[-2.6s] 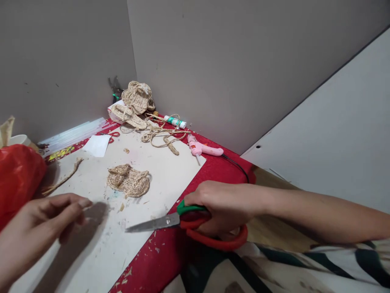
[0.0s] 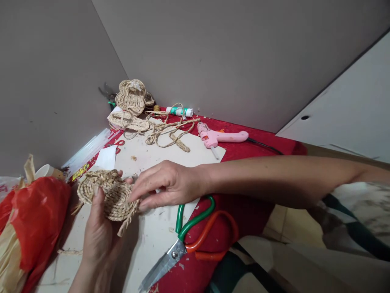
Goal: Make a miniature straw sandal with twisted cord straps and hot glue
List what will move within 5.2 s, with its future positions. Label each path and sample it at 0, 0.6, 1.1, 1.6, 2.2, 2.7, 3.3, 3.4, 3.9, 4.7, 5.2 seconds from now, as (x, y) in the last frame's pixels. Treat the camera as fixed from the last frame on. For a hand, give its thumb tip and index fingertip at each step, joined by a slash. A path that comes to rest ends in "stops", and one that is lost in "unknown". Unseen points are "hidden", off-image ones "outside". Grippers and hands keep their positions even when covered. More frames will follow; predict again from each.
miniature woven straw sandal: (108, 195) (111, 195) (115, 193) (133, 188) (144, 186) (144, 187) (146, 187) (145, 188) (132, 178) (131, 178) (128, 182)
left hand: (103, 182)/(117, 176) (86, 198)/(114, 173) (101, 195)/(116, 170) (117, 191)/(137, 175) (128, 198)/(129, 190) (143, 217)/(138, 193) (143, 213)/(144, 197) (143, 211)/(144, 197) (124, 190)/(119, 188) (127, 190)/(125, 189) (126, 194)/(123, 193)
right hand: (142, 212)/(128, 205) (141, 216)/(154, 216) (141, 224)/(149, 218) (142, 220)/(142, 215) (141, 213)/(141, 207) (138, 213)/(140, 209) (142, 213)/(142, 215) (142, 215)/(143, 217) (144, 165)/(165, 177) (143, 180)/(147, 175) (139, 169)/(140, 168)

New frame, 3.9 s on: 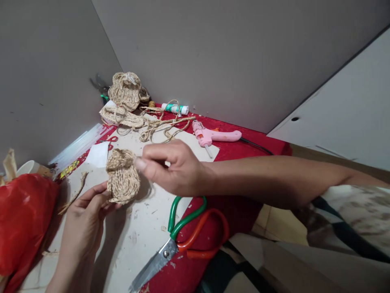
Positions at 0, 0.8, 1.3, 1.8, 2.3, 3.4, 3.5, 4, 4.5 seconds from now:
miniature woven straw sandal: (123, 177) (123, 175) (120, 180) (121, 183) (113, 180) (122, 180) (121, 179) (118, 179) (115, 181)
left hand: (114, 189)/(110, 186) (119, 188)/(117, 188) (118, 193)/(115, 191) (119, 192)/(117, 193) (113, 193)/(109, 192) (130, 194)/(124, 198) (129, 195)/(125, 196) (130, 193)/(129, 197) (130, 194)/(128, 199)
right hand: (135, 163)/(158, 176) (135, 178)/(139, 173) (131, 167)/(133, 166) (129, 184)/(134, 183) (130, 181)/(126, 174) (135, 209)/(135, 199) (134, 207)/(136, 199) (132, 199)/(139, 198) (133, 199)/(138, 198)

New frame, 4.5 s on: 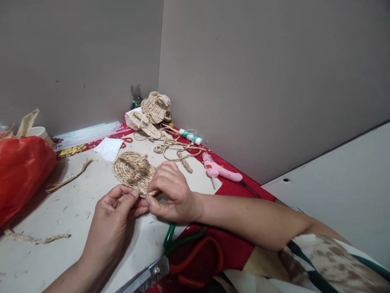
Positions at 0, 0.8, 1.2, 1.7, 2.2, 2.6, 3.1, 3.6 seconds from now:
miniature woven straw sandal: (134, 173) (137, 174) (142, 179) (142, 175) (142, 177) (135, 170) stops
left hand: (145, 190)/(136, 196) (143, 189)/(135, 195) (146, 192)/(138, 197) (149, 193)/(141, 197) (135, 188)/(131, 186) (130, 184)/(125, 183) (136, 182)/(128, 188) (138, 189)/(129, 189)
right hand: (147, 195)/(151, 196) (148, 202)/(143, 189) (150, 209)/(144, 195) (149, 204)/(147, 195) (160, 188)/(154, 173) (156, 175)/(151, 171) (148, 191)/(146, 189) (146, 193)/(149, 197)

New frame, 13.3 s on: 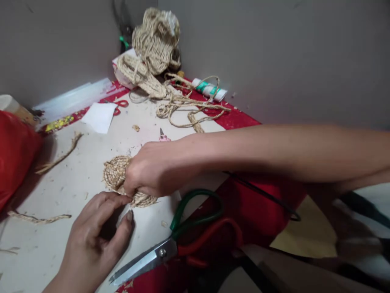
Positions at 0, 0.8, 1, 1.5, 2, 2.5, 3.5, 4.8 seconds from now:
miniature woven straw sandal: (126, 180) (126, 180) (126, 180) (126, 180) (126, 180) (126, 180) (78, 217) (66, 199)
left hand: (129, 216)/(133, 203) (128, 214)/(131, 202) (126, 213)/(131, 206) (126, 203)/(125, 217) (131, 203)/(126, 215) (94, 193)/(99, 211) (30, 221)/(93, 190) (38, 205)/(65, 178)

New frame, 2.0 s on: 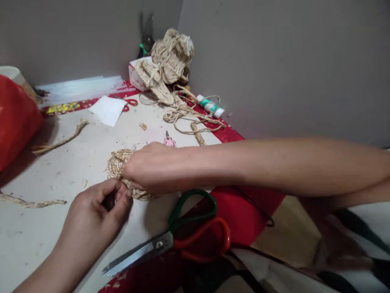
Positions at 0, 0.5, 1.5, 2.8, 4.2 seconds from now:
miniature woven straw sandal: (126, 173) (126, 173) (86, 198) (72, 179) (87, 178)
left hand: (134, 193)/(126, 205) (101, 177)/(101, 197) (56, 184)/(109, 170) (57, 173)/(82, 154) unknown
right hand: (132, 186)/(136, 188) (144, 158)/(139, 144) (98, 167)/(87, 158) (113, 226)/(100, 190) (81, 255)/(87, 231)

